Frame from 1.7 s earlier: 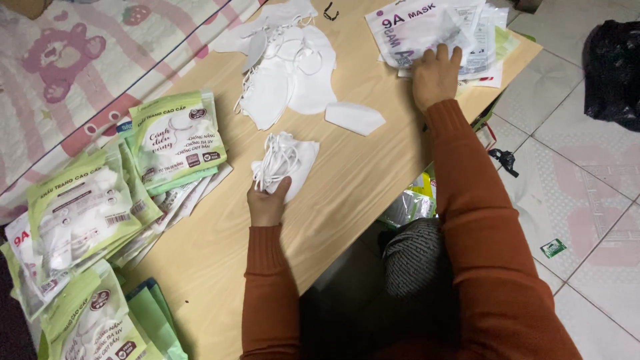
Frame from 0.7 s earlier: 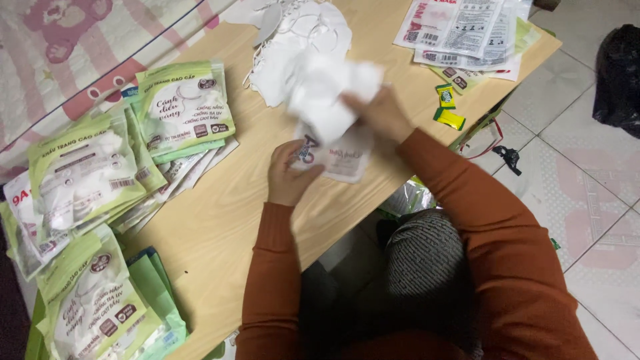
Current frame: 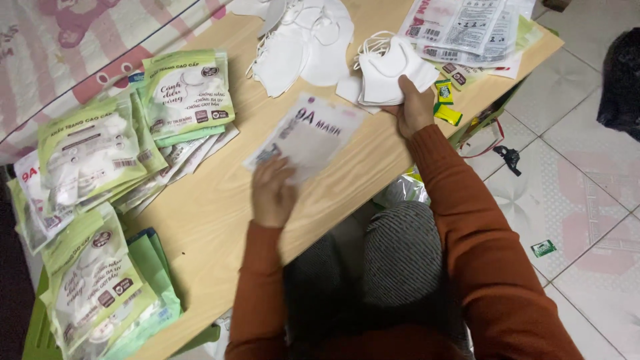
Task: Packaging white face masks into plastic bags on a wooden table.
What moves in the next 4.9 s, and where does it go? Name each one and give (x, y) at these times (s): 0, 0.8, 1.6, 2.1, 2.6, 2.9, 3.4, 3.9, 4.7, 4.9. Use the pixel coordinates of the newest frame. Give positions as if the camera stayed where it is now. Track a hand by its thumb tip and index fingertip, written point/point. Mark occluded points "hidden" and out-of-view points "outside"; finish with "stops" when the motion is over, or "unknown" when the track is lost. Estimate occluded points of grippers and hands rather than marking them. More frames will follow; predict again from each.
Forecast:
clear 9A MASK bag with purple lettering: (305, 138) (259, 174) (261, 177) (262, 173) (256, 176) (255, 182) (252, 179) (212, 179) (218, 164) (216, 154)
stack of white face masks: (392, 73) (382, 85) (308, 154) (321, 167) (321, 163) (318, 177) (299, 177) (238, 186) (236, 177) (232, 170)
left hand: (292, 184)/(295, 171) (304, 161)/(284, 136) (303, 161)/(293, 155) (295, 165)/(292, 166) (294, 168)/(294, 165) (282, 173)/(282, 169) (292, 187)/(295, 182) (276, 197)/(276, 188) (282, 194)/(283, 192) (286, 198)/(282, 200)
right hand: (401, 72)/(412, 73) (388, 81)/(402, 76) (321, 155)/(325, 133) (315, 172)/(294, 160) (305, 178)/(297, 174) (312, 158)/(337, 115) (307, 178)/(313, 172) (282, 178)/(282, 172) (271, 186)/(265, 183) (271, 184)/(266, 182)

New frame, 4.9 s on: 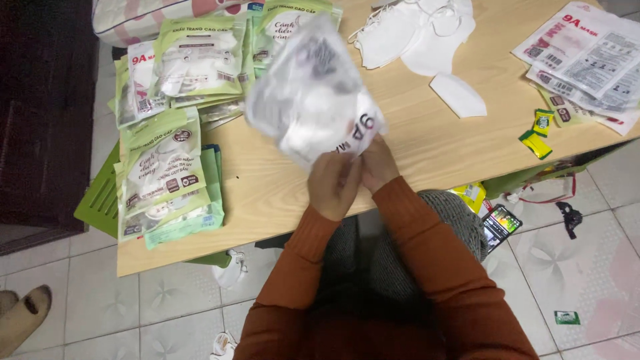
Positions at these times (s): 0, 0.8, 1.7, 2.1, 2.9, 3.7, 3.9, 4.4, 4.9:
clear 9A MASK bag with purple lettering: (313, 98) (305, 116) (162, 160) (246, 162) (279, 163) (245, 173) stops
stack of white face masks: (320, 118) (317, 114) (148, 152) (237, 156) (271, 160) (236, 169) stops
folded white face mask: (458, 95) (458, 95) (458, 95) (458, 95) (458, 95) (443, 84) (411, 145) stops
loose pile of white face masks: (415, 33) (415, 33) (415, 33) (415, 33) (415, 33) (415, 33) (415, 33) (422, 7) (412, 77)
left hand: (360, 162)/(355, 162) (345, 175)/(349, 188) (118, 156)/(102, 142) (217, 144)/(217, 135) (253, 149)/(257, 139) (368, 110)/(369, 111) (366, 98)/(369, 98) (375, 95)/(375, 99) (360, 89)/(361, 91)
right hand: (339, 148)/(335, 144) (348, 142)/(346, 140) (345, 144)/(341, 145) (341, 147)/(339, 146) (371, 170)/(368, 158) (439, 100)/(456, 81) (425, 84)/(425, 77) outside (390, 63)/(392, 40)

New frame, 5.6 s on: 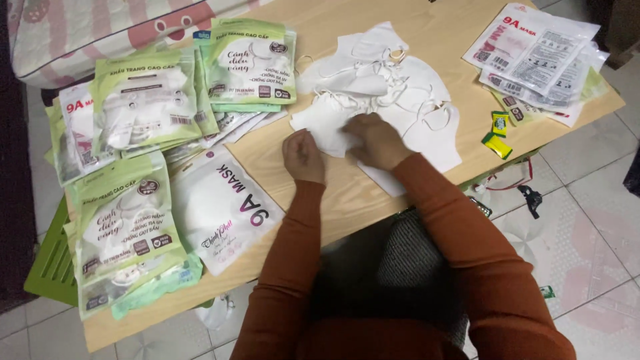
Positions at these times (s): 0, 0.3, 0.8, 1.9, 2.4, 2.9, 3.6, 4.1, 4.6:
folded white face mask: (385, 178) (385, 178) (385, 178) (385, 178) (385, 178) (385, 178) (385, 178) (387, 174) (393, 149)
stack of white face masks: hidden hidden (327, 128) (290, 132) (292, 132) (291, 135) (328, 153) (320, 145) (332, 153)
left hand: (306, 135)/(306, 135) (292, 138)/(293, 137) (296, 131)/(296, 126) (282, 136)/(239, 120) (268, 136)/(264, 123) (266, 136)/(262, 125) (285, 131)/(303, 127) (301, 133)/(289, 125) (310, 138)/(303, 127)
right hand: (351, 152)/(343, 131) (341, 152)/(335, 144) (348, 149)/(348, 142) (348, 164)/(346, 161) (346, 170)/(342, 166) (348, 171)/(343, 167) (353, 140)/(349, 137) (383, 173)/(385, 154) (389, 146)/(390, 135)

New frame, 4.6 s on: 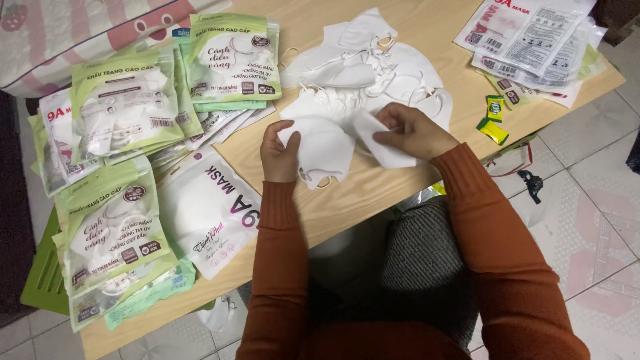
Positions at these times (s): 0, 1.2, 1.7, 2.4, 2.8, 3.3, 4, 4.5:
stack of white face masks: (320, 148) (276, 144) (292, 141) (310, 143) (301, 142) (296, 140) (308, 141) (307, 145)
left hand: (297, 133)/(289, 123) (265, 139)/(242, 113) (269, 135)/(266, 124) (297, 132)/(294, 128) (284, 137)/(284, 126) (278, 136)/(277, 126) (267, 120)/(292, 124) (288, 137)/(286, 121)
right hand: (376, 138)/(377, 127) (321, 142)/(313, 125) (350, 129)/(345, 118) (335, 132)/(331, 129) (343, 134)/(340, 124) (341, 132)/(339, 127) (341, 107)/(339, 105) (360, 120)/(347, 108)

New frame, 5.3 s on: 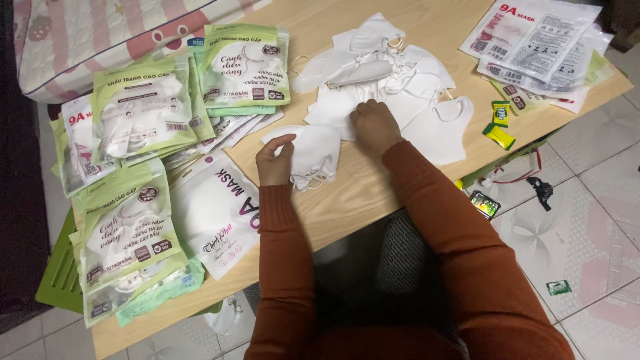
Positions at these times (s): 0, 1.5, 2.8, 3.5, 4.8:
stack of white face masks: (312, 152) (318, 149) (312, 141) (323, 147) (302, 144)
left hand: (294, 147)/(295, 135) (301, 140)/(302, 138) (285, 137)/(282, 127) (277, 131)/(298, 129) (269, 137)/(269, 127)
right hand: (365, 128)/(357, 119) (349, 110)/(347, 109) (373, 117)/(363, 91) (350, 129)/(345, 124) (351, 136)/(347, 128)

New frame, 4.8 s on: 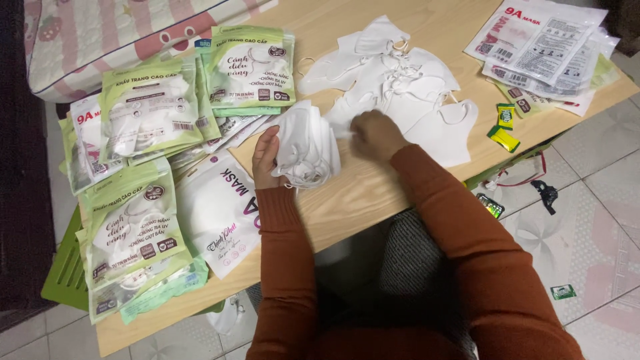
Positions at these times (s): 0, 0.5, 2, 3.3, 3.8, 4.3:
stack of white face masks: (307, 145) (321, 159) (331, 154) (328, 158) (332, 146) (334, 148)
white face mask with ear loop: (444, 133) (444, 133) (444, 133) (349, 143) (334, 140) (336, 142)
white face mask: hidden hidden hidden (422, 121) (387, 121) (382, 109)
left hand: (274, 138)/(275, 128) (288, 131)/(296, 128) (307, 137)/(306, 139) (323, 138)/(325, 128) (310, 142)/(305, 124) (315, 144)/(317, 132)
right hand: (356, 138)/(352, 130) (365, 115)/(358, 100) (356, 129)/(352, 121) (364, 118)/(369, 115) (394, 131)/(381, 114) (391, 101)/(398, 92)

